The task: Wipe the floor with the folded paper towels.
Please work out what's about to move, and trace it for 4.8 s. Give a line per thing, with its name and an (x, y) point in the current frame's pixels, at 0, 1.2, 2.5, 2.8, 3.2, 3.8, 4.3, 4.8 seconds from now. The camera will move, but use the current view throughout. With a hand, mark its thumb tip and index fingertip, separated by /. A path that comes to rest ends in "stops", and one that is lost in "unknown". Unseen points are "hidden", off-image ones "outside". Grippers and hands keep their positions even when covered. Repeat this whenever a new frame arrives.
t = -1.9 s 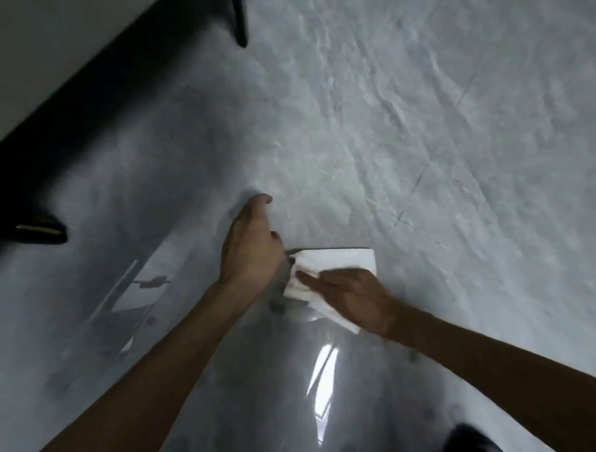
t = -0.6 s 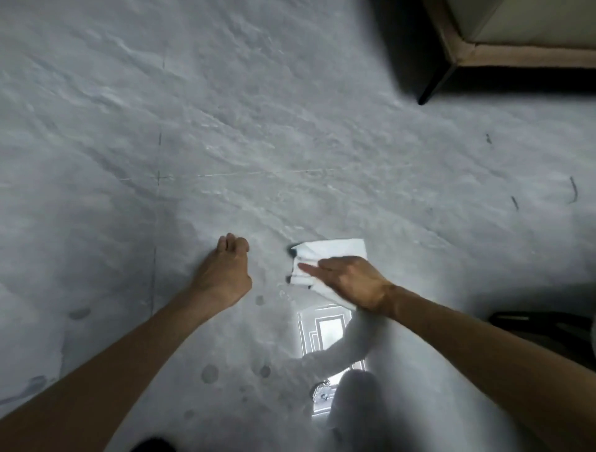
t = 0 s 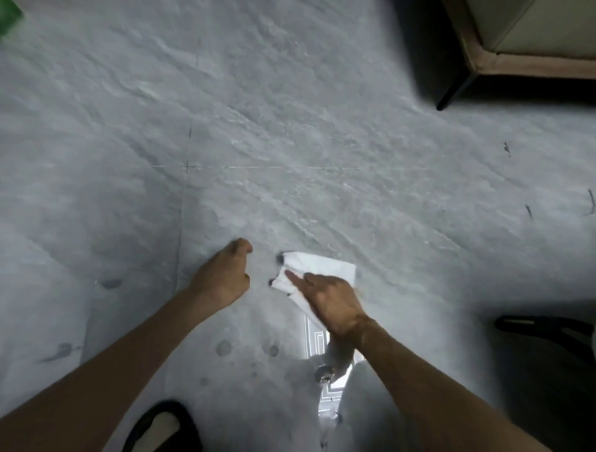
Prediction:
white folded paper towels: (315, 281) (227, 239) outside outside (73, 451) (173, 360) (135, 444) (268, 388)
left hand: (239, 273)/(247, 248) (17, 408)/(8, 382) outside outside outside outside outside outside/(92, 399)
right hand: (328, 286)/(317, 262) (209, 241)/(208, 221) outside outside (79, 444)/outside (181, 363)/(154, 348) outside/(102, 450) (233, 409)/(236, 376)

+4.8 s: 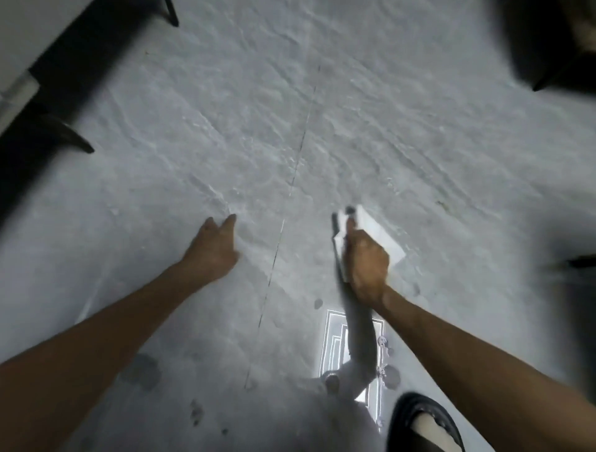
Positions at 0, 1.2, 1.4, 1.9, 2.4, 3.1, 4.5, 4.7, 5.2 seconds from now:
white folded paper towels: (367, 243) (445, 299) (352, 308) (459, 286) (488, 380) (491, 388) (345, 371) (207, 411) (204, 407)
left hand: (242, 251)/(237, 213) (317, 244)/(314, 216) (317, 257)/(316, 229) (323, 280)/(326, 248) (315, 286)/(326, 253) (306, 321)/(302, 283) (211, 399)/(222, 361) (149, 397)/(153, 363) (118, 395)/(110, 358)
right hand: (336, 252)/(339, 233) (415, 289)/(417, 271) (360, 320)/(345, 298) (443, 272)/(446, 261) (455, 362)/(466, 339) (470, 383)/(472, 358) (334, 365)/(344, 335) (200, 431)/(172, 410) (211, 407)/(190, 394)

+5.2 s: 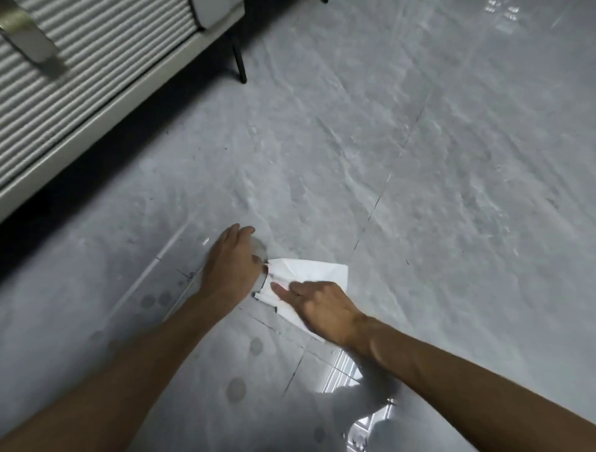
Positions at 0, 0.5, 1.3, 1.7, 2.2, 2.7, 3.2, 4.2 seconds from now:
white folded paper towels: (304, 291) (233, 291) (462, 271) (276, 239) (322, 165) (227, 175) (203, 280) (130, 358)
left hand: (245, 255)/(243, 227) (193, 249)/(191, 236) (234, 246)/(234, 233) (215, 268)/(215, 281) (178, 282)/(174, 269) (99, 278)/(101, 279) (86, 309)/(91, 298) (24, 352)/(21, 341)
right hand: (310, 292)/(293, 279) (238, 303)/(207, 298) (442, 262)/(443, 245) (261, 244)/(255, 225) (304, 159)/(306, 160) (209, 179)/(208, 174) (195, 278)/(184, 270) (150, 351)/(111, 364)

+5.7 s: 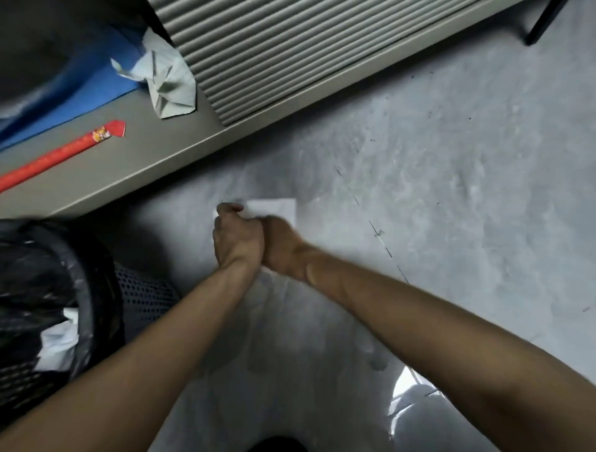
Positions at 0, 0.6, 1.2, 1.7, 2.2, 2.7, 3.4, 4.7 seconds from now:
white folded paper towels: (264, 219) (558, 352) outside outside outside outside outside outside
left hand: (244, 219)/(238, 207) (385, 254)/(402, 233) (510, 381)/(545, 359) outside outside outside outside outside
right hand: (259, 242)/(253, 236) (529, 330)/(548, 313) outside outside outside outside outside outside

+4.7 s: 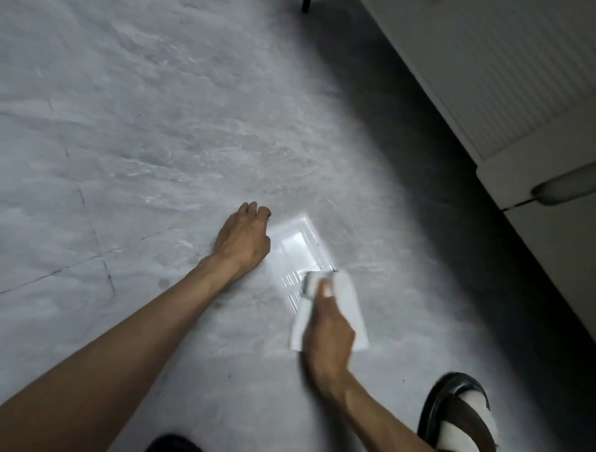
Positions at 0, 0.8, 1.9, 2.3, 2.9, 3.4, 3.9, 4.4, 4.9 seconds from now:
white folded paper towels: (331, 312) (255, 285) (116, 366) (199, 303) (182, 325) (203, 376) (147, 269) (224, 277) (256, 237)
left hand: (255, 233)/(264, 212) (201, 231)/(210, 210) outside (113, 293)/(60, 277) (124, 292)/(68, 272) (14, 385)/outside outside (52, 398)/(17, 379) (109, 355)/(82, 332)
right hand: (309, 311)/(309, 277) (268, 287)/(252, 259) (115, 378)/(78, 383) (206, 313)/(170, 308) (192, 335)/(154, 328) (186, 382)/(155, 363) (133, 274)/(125, 253) (231, 298)/(198, 287) (251, 227)/(254, 220)

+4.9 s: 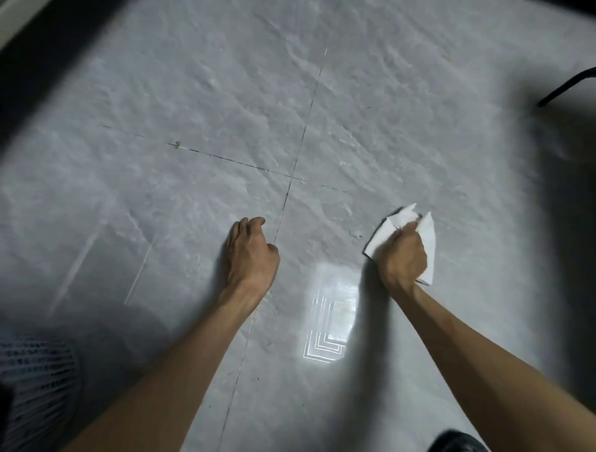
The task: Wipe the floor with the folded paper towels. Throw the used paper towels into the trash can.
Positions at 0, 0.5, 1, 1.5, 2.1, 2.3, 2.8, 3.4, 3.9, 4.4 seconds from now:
white folded paper towels: (403, 244) (336, 242) (315, 253) (329, 269) (324, 256) (305, 250) (263, 378) (358, 234) (251, 250) outside
left hand: (264, 243)/(258, 216) (245, 240)/(245, 217) (252, 242)/(251, 220) (330, 250)/(320, 238) (301, 219)/(308, 236) (286, 233)/(292, 231) (224, 247)/(223, 237) (231, 247)/(230, 237) (214, 212)/(217, 198) outside
right hand: (409, 233)/(409, 230) (330, 251)/(349, 222) (321, 261)/(316, 247) (329, 260)/(323, 260) (322, 257)/(314, 244) (313, 246)/(299, 247) (276, 374)/(250, 378) (365, 232)/(363, 224) (253, 243)/(250, 230) outside

